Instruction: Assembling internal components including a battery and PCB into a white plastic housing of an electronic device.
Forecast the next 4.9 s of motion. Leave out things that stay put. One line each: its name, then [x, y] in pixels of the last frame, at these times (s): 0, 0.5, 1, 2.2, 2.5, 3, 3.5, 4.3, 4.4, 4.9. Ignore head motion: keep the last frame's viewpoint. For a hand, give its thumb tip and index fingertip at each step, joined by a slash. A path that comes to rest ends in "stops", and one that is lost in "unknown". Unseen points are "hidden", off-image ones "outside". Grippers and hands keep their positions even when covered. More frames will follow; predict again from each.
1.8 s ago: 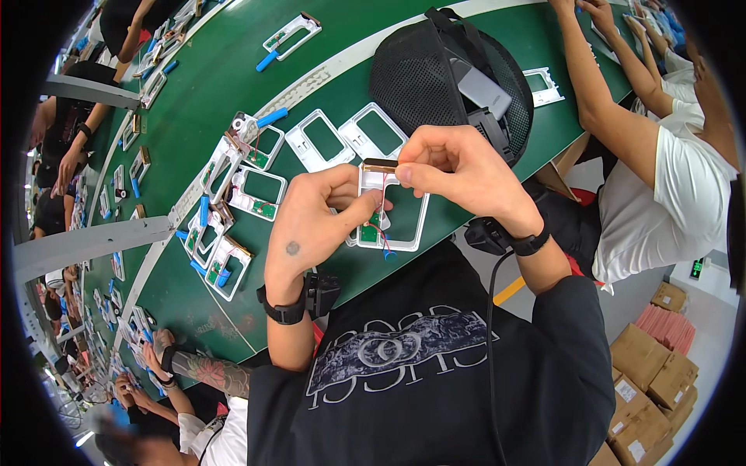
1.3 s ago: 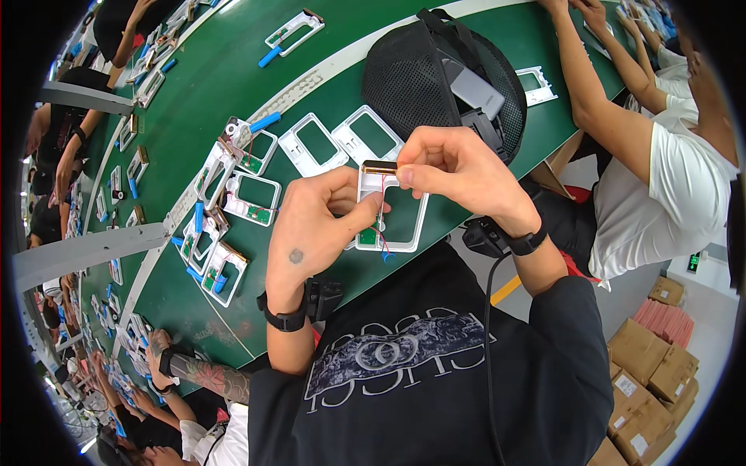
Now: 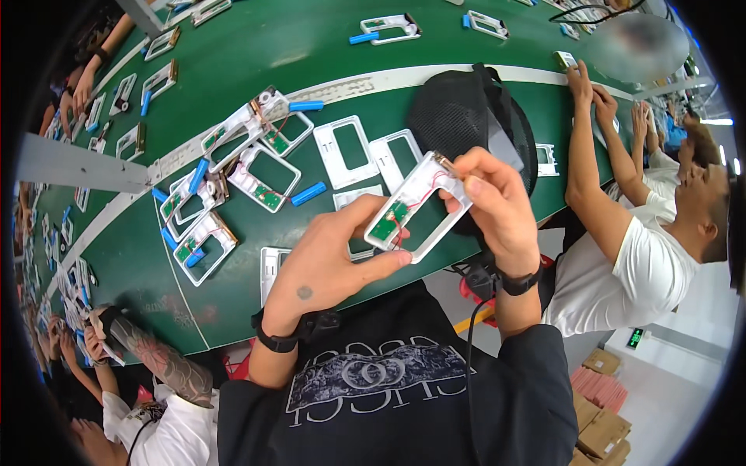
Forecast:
white housing half with wired PCB, blue battery and copper cap: [420, 207] [409, 209] [353, 299] [516, 211] [492, 197] [491, 175] [484, 175] [468, 219] [469, 234] [458, 198]
empty white plastic housing half: [275, 274] [275, 274] [306, 281] [473, 204] [469, 216] [450, 205] [434, 221] [450, 216] [444, 209] [419, 197]
left hand: [407, 253]/[396, 215] [356, 274]/[353, 241] [291, 286]/[266, 271] [436, 141]/[505, 180] [436, 144]/[509, 184] [416, 157]/[478, 177] [412, 174]/[446, 162] [450, 235]/[453, 174] [446, 229]/[453, 170] [424, 190]/[443, 152]
right hand: [469, 177]/[451, 171] [464, 187]/[448, 176] [400, 321]/[405, 268] [573, 205]/[562, 183] [552, 176]/[537, 161] [528, 168]/[531, 152] [521, 189]/[521, 170] [494, 261]/[524, 223] [482, 281]/[515, 247] [463, 258]/[486, 237]

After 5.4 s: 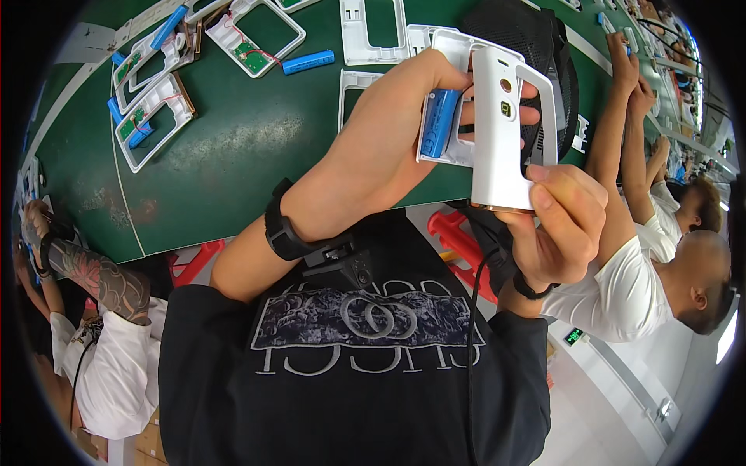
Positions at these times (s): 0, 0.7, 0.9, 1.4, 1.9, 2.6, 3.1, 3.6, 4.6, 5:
white housing half with wired PCB, blue battery and copper cap: [508, 128] [493, 113] [494, 114] [491, 133] [491, 115] [457, 104] [487, 114] [499, 122] [470, 119] [474, 112]
empty white plastic housing half: [455, 99] [450, 95] [454, 99] [448, 96] [450, 88] [443, 92] [449, 91] [457, 96] [486, 119] [484, 111]
left hand: [464, 54]/[513, 72] [468, 86]/[495, 54] [463, 97]/[494, 54] [452, 97]/[490, 65] [459, 87]/[489, 57] [424, 62]/[462, 58] [464, 125]/[492, 75] [465, 129]/[498, 81] [419, 46]/[485, 93] [446, 34]/[494, 91]
right hand: [487, 203]/[533, 188] [488, 187]/[518, 168] [492, 191]/[515, 176] [483, 207]/[508, 189] [481, 195]/[502, 178] [461, 179]/[475, 164] [479, 187]/[506, 168] [478, 193]/[507, 180] [460, 200]/[479, 182] [462, 189]/[481, 174]

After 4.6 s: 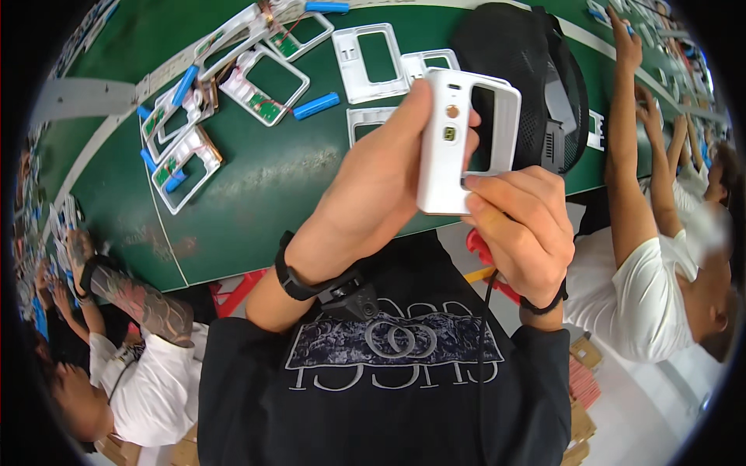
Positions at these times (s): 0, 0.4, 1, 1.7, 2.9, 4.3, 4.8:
white housing half with wired PCB, blue battery and copper cap: [460, 142] [463, 134] [459, 132] [416, 149] [403, 158] [405, 221] [410, 230]
empty white plastic housing half: [476, 140] [473, 132] [473, 131] [421, 150] [391, 170] [397, 228] [397, 236]
left hand: [401, 83]/[472, 114] [419, 68]/[481, 109] [414, 81]/[471, 114] [373, 112]/[436, 139] [343, 97]/[361, 67] [395, 208]/[400, 180] [398, 284]/[404, 203]
right hand: [467, 220]/[476, 202] [468, 209]/[479, 194] [468, 203]/[479, 185] [432, 211]/[449, 193] [399, 228]/[434, 186] [387, 258]/[387, 214] [393, 270]/[393, 218]

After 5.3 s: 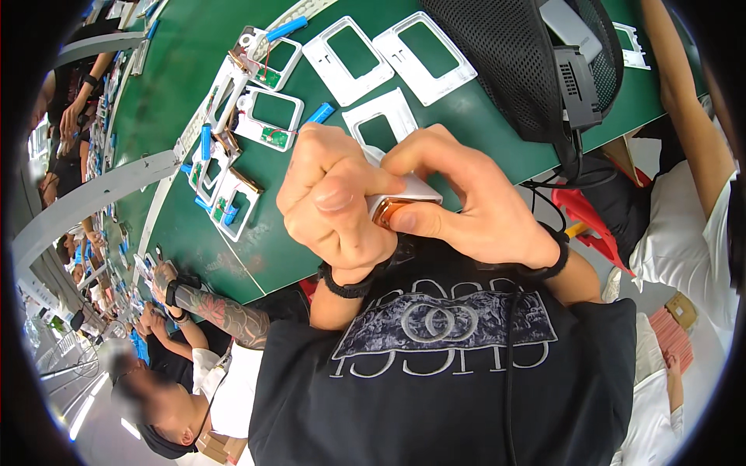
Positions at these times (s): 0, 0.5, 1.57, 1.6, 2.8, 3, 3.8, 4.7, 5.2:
white housing half with wired PCB, blue battery and copper cap: [406, 198] [399, 203] [378, 124] [379, 122] [388, 127] [376, 133] [345, 142] [296, 171] [293, 166]
empty white plastic housing half: [390, 204] [388, 211] [396, 112] [396, 109] [401, 109] [392, 112] [381, 95] [373, 89] [375, 79]
left hand: [349, 198]/[393, 172] [344, 192]/[400, 170] [359, 154]/[362, 102] [372, 172]/[377, 105] [440, 221]/[378, 134] [414, 238]/[375, 146] [380, 243]/[314, 113] [364, 212]/[380, 150] [391, 181]/[383, 145]
right hand: [389, 236]/[393, 189] [409, 237]/[403, 186] [412, 215]/[420, 137] [411, 214]/[422, 136] [405, 234]/[442, 150] [424, 229]/[449, 142] [489, 199]/[455, 118] [409, 186]/[408, 123] [413, 165]/[408, 109]

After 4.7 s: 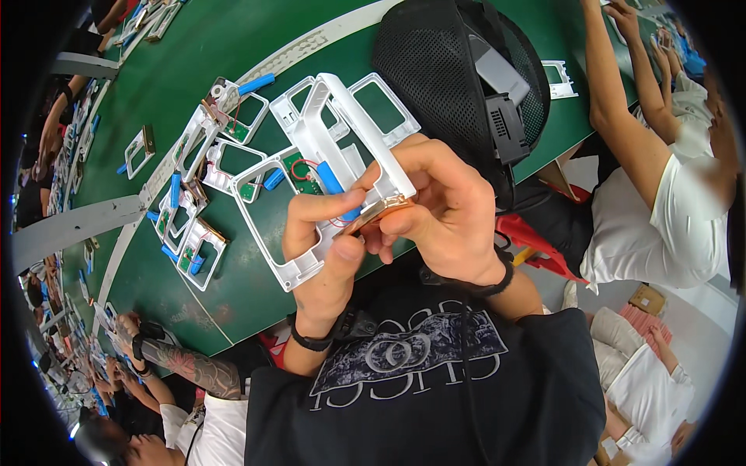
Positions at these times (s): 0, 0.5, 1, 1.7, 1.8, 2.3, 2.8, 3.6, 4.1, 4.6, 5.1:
white housing half with wired PCB, blue battery and copper cap: [280, 216] [273, 212] [285, 186] [249, 166] [259, 139] [291, 116] [224, 195] [251, 199] [394, 62] [356, 84] [396, 216]
empty white plastic housing half: [347, 146] [348, 137] [309, 162] [313, 213] [316, 227] [314, 237] [294, 265] [281, 265] [279, 244] [249, 254] [249, 254]
left hand: [342, 248]/[348, 197] [359, 223]/[350, 193] [345, 225]/[344, 194] [266, 175]/[218, 143] [273, 149]/[219, 111] [222, 130]/[257, 119] [188, 199]/[208, 183] [241, 230]/[248, 207] [310, 267]/[274, 232] [358, 332]/[326, 295] [401, 270]/[347, 231]
right hand: [377, 224]/[373, 173] [379, 207]/[371, 162] [378, 212]/[364, 191] [374, 209]/[374, 193] [375, 213]/[372, 196] [374, 206]/[397, 195] [329, 229]/[340, 228] [300, 184]/[302, 167] [473, 27]/[444, 27] [422, 40]/[389, 54] [450, 221]/[424, 192]

